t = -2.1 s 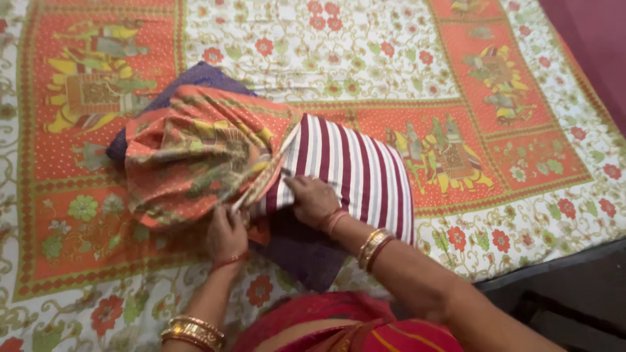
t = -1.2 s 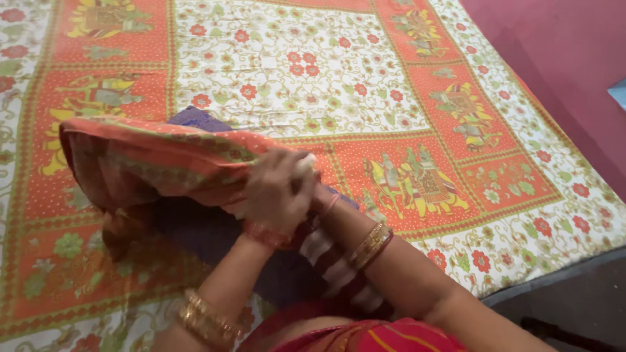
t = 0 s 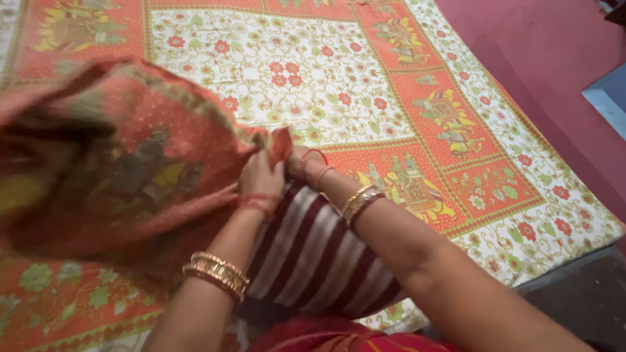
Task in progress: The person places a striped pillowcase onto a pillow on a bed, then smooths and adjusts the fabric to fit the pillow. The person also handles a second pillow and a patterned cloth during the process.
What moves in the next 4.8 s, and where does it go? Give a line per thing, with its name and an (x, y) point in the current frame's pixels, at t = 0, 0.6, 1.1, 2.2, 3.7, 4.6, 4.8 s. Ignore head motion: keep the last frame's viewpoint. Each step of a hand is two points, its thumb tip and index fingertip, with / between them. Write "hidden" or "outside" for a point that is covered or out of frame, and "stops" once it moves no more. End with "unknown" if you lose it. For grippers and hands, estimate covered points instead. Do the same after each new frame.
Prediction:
orange patterned pillowcase: (132, 171) (174, 182) (180, 192) (168, 184) (210, 161) (218, 147) (223, 146)
maroon and white striped pillow: (313, 249) (303, 243) (305, 242) (313, 235) (334, 276) (321, 230) (321, 230)
left hand: (283, 160)/(269, 148) (256, 209)/(255, 205) (225, 281)/(218, 269) (221, 227)/(208, 220) (292, 257)/(296, 238) (286, 203)/(284, 194) (295, 187)/(288, 176)
right hand: (274, 162)/(270, 161) (276, 212)/(274, 191) (268, 229)/(267, 203) (261, 222)/(256, 206) (276, 202)/(270, 199) (291, 177)/(283, 187) (300, 168)/(295, 179)

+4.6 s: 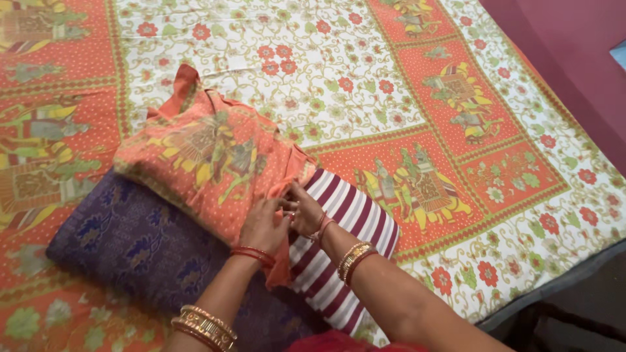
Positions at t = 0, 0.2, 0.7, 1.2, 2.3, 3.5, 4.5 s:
orange patterned pillowcase: (210, 156) (217, 151) (211, 153) (218, 142) (71, 269) (81, 192) (213, 185)
maroon and white striped pillow: (328, 240) (328, 235) (334, 235) (335, 213) (306, 259) (353, 193) (319, 264)
left hand: (288, 217)/(285, 206) (298, 194)/(290, 182) (317, 173)/(302, 150) (322, 141)/(293, 127) (167, 248)/(156, 253) (272, 105)/(256, 112) (268, 276)/(260, 271)
right hand: (293, 182)/(285, 194) (303, 169)/(298, 180) (319, 174)/(329, 176) (307, 180)/(316, 148) (254, 263)/(254, 226) (296, 156)/(301, 129) (282, 229)/(266, 220)

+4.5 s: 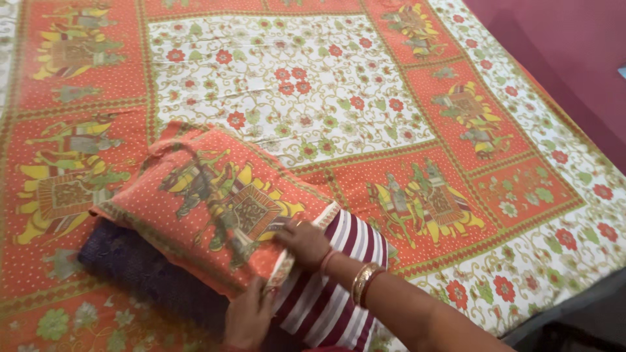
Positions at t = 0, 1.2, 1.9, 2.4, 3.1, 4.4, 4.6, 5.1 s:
orange patterned pillowcase: (217, 203) (231, 195) (254, 192) (232, 205) (234, 226) (299, 271) (300, 266) (279, 219)
maroon and white striped pillow: (323, 279) (351, 259) (365, 288) (333, 271) (333, 288) (258, 65) (271, 46) outside
left hand: (272, 293)/(264, 288) (328, 228)/(321, 208) (392, 218)/(383, 220) (306, 284)/(295, 265) outside/(278, 342) outside outside outside
right hand: (285, 245)/(269, 236) (335, 224)/(343, 203) (330, 255)/(323, 244) (346, 206)/(344, 202) (350, 223)/(359, 194) outside (567, 13)/outside outside

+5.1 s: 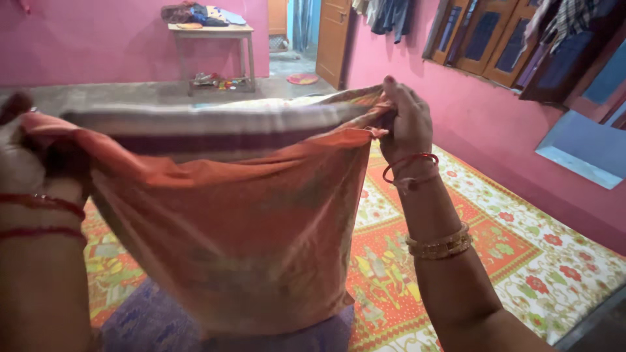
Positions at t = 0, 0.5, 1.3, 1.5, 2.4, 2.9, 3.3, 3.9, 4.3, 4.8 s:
orange patterned pillowcase: (245, 230) (256, 256) (243, 329) (242, 312) (225, 308) (225, 314) (231, 322) (210, 254) (229, 198) (221, 232)
maroon and white striped pillow: (225, 132) (245, 147) (209, 256) (207, 231) hidden hidden hidden hidden hidden hidden
left hand: (24, 111)/(30, 97) (60, 112)/(59, 93) (197, 300)/(167, 255) (158, 266)/(158, 251) (78, 272)/(111, 269) (131, 320)/(119, 312) (142, 348)/(126, 340) (99, 287)/(106, 291) (41, 164)/(58, 158) (69, 211)/(77, 193)
right hand: (394, 85)/(389, 99) (314, 142)/(312, 111) (255, 260)/(231, 247) (256, 239)/(244, 227) (312, 242)/(305, 243) (320, 263)/(312, 263) (319, 278)/(319, 289) (354, 220)/(344, 225) (397, 144)/(386, 148) (374, 158)/(369, 169)

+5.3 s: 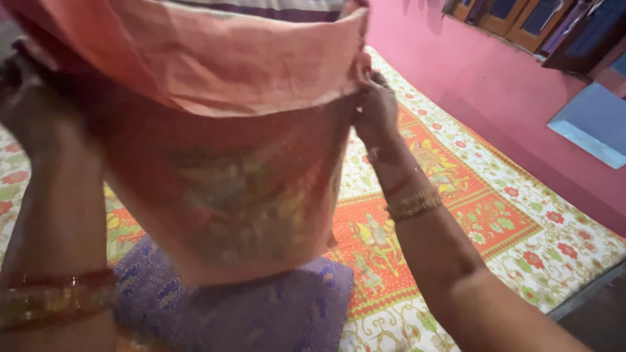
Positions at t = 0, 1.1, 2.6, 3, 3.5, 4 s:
orange patterned pillowcase: (225, 156) (252, 274) (256, 246) (262, 259) (273, 277) (276, 271)
left hand: (11, 61)/(36, 49) (252, 236)/(248, 235) (213, 254)/(199, 263) (296, 338)/(296, 336) (171, 304)/(171, 313) outside
right hand: (365, 69)/(359, 60) (273, 240)/(270, 239) (292, 193)/(294, 192) (285, 193)/(279, 172) (273, 270)/(270, 249) (232, 302)/(220, 285)

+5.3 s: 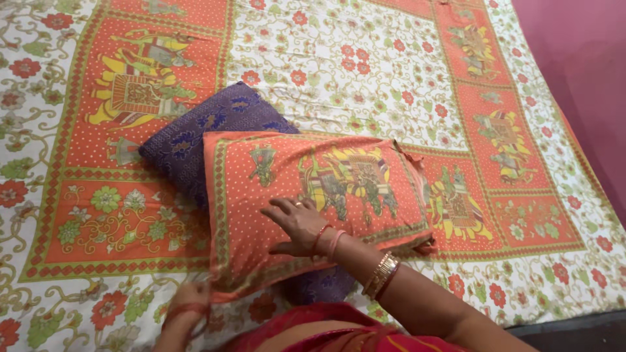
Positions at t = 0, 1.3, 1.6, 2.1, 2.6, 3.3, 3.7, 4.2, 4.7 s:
orange patterned pillowcase: (313, 205) (308, 199) (310, 201) (297, 196) (312, 193) (300, 202) (299, 200) (295, 198) (333, 151)
left hand: (211, 281)/(208, 290) (194, 258)/(187, 257) (198, 234)/(177, 224) (270, 260)/(286, 236) (262, 235)/(278, 204) (286, 251)/(289, 232) (260, 263)/(260, 234) (238, 246)/(250, 218) (220, 151)/(235, 118)
right hand: (271, 253)/(261, 209) (292, 187)/(296, 182) (335, 197)/(339, 187) (370, 250)/(380, 208) (384, 238)/(379, 216) (416, 233)/(417, 246) (409, 242)/(438, 240) (401, 232)/(389, 237) (447, 164)/(443, 160)

